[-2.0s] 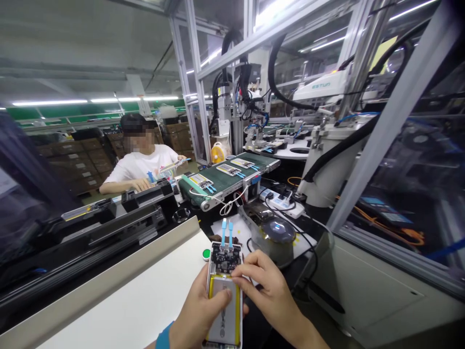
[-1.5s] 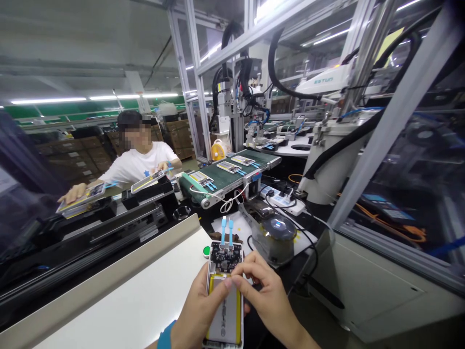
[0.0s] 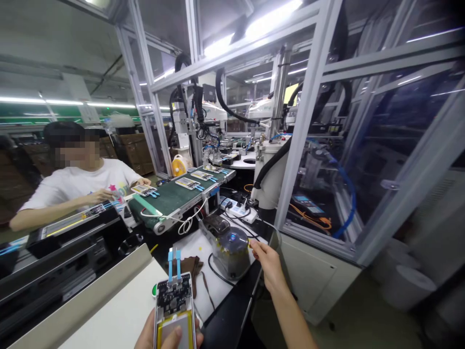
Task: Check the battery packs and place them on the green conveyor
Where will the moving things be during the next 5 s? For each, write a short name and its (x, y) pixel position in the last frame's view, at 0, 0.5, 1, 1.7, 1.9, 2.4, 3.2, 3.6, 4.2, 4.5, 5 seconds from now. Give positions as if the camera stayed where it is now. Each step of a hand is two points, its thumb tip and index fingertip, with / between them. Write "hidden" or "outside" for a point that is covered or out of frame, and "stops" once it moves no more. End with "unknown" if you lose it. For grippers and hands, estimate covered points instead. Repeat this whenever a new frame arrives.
battery pack with blue tabs: (169, 340) (173, 338) (171, 347) (166, 344) (166, 346) outside (94, 239) (77, 257) stops
battery pack with blue tabs: (189, 183) (189, 183) (189, 183) (189, 183) (189, 183) (189, 183) (189, 183) (189, 183) (155, 222) (171, 317) (174, 314)
small piece of yellow tape: (249, 244) (191, 294) (171, 321) (175, 319) (176, 323) (181, 326) hidden hidden hidden hidden hidden
right hand: (251, 239)/(249, 242) (201, 290)/(199, 292) (180, 321)/(179, 325) (190, 310)/(186, 279) (183, 316)/(180, 285) (186, 308)/(180, 299) (187, 276)/(182, 277) (164, 202)/(166, 195) (170, 230)/(169, 209) (206, 297)/(175, 270) (188, 283)/(184, 287)

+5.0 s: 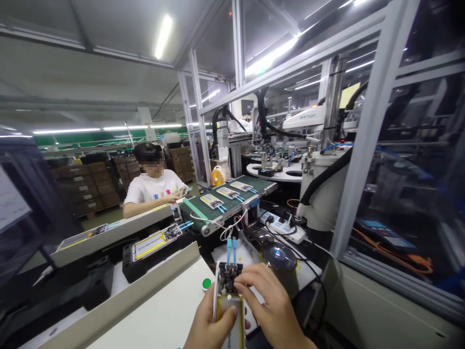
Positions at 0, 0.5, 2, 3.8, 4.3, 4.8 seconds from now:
battery pack with blue tabs: (229, 308) (229, 309) (232, 321) hidden (231, 322) (232, 322)
small piece of yellow tape: hidden hidden hidden (296, 261) (230, 300) (229, 300)
left hand: (240, 302)/(232, 287) (238, 303)/(233, 289) (248, 318)/(236, 296) unknown
right hand: (240, 284)/(237, 286) (243, 285)/(239, 283) (244, 301)/(240, 304) (298, 260)/(298, 264) (239, 300)/(235, 301) (236, 301)/(235, 303)

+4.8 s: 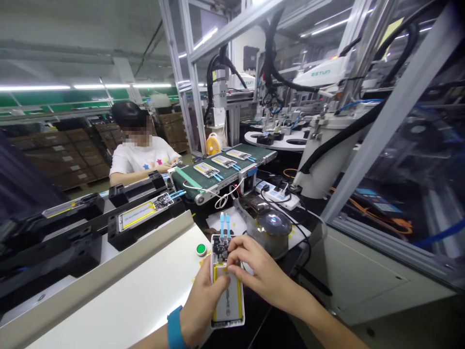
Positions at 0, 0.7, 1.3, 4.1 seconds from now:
battery pack with blue tabs: (227, 281) (225, 280) (231, 271) hidden
right hand: (233, 267)/(231, 269) (231, 266)/(227, 250) (246, 240)/(240, 247) (217, 183)/(220, 177)

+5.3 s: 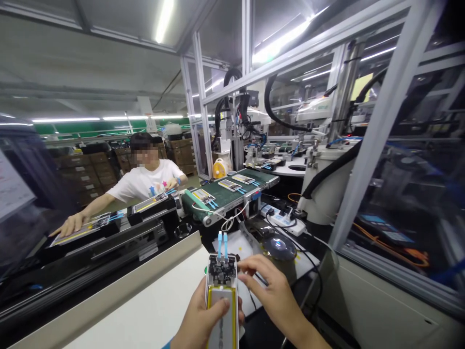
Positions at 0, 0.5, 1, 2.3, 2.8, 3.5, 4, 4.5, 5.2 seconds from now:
small piece of yellow tape: hidden hidden hidden hidden (300, 260) (268, 253) (223, 293) (223, 293) (225, 297)
right hand: (241, 274)/(239, 271) (247, 271)/(243, 269) (235, 290)/(230, 289) (230, 293)/(238, 283) (298, 261)/(297, 260) (277, 259)/(277, 260) (232, 294)/(230, 295) (231, 295)/(228, 294) (231, 294)/(226, 282)

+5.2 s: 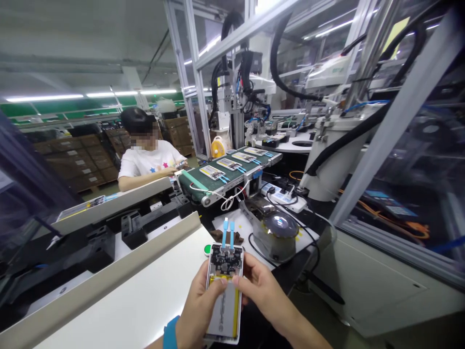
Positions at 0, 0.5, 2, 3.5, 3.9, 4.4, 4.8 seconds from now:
battery pack with blue tabs: (225, 293) (208, 234) (156, 213) stops
battery pack with blue tabs: (213, 173) (213, 173) (213, 182) (237, 287) (234, 289) stops
left hand: (230, 276)/(229, 267) (204, 253)/(201, 217) (217, 242)/(235, 257) (247, 287)/(240, 268) (247, 282)/(240, 266) (240, 273)/(237, 271) (246, 286)/(238, 271)
right hand: (234, 276)/(228, 263) (232, 238)/(225, 233) (226, 190)/(226, 180) (249, 268)/(245, 266) (251, 277)/(241, 272) (243, 279)/(241, 279) (241, 281)/(238, 281)

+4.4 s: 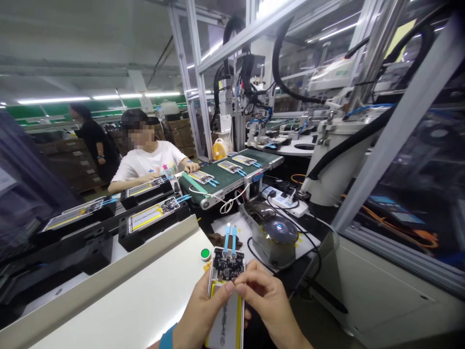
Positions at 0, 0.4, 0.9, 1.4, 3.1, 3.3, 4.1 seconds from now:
battery pack with blue tabs: (226, 299) (226, 298) (225, 298) (224, 296) hidden (229, 288) (223, 293)
small piece of yellow tape: hidden hidden hidden hidden (299, 237) (297, 236) (223, 278)
left hand: (234, 279)/(231, 277) (239, 292)/(232, 277) (235, 287)/(231, 269) (233, 288)/(229, 263) unknown
right hand: (237, 286)/(235, 285) (235, 287)/(232, 287) (236, 283)/(232, 286) (234, 285)/(231, 288) (305, 236)/(299, 237) (301, 235)/(302, 236) (233, 281)/(230, 284)

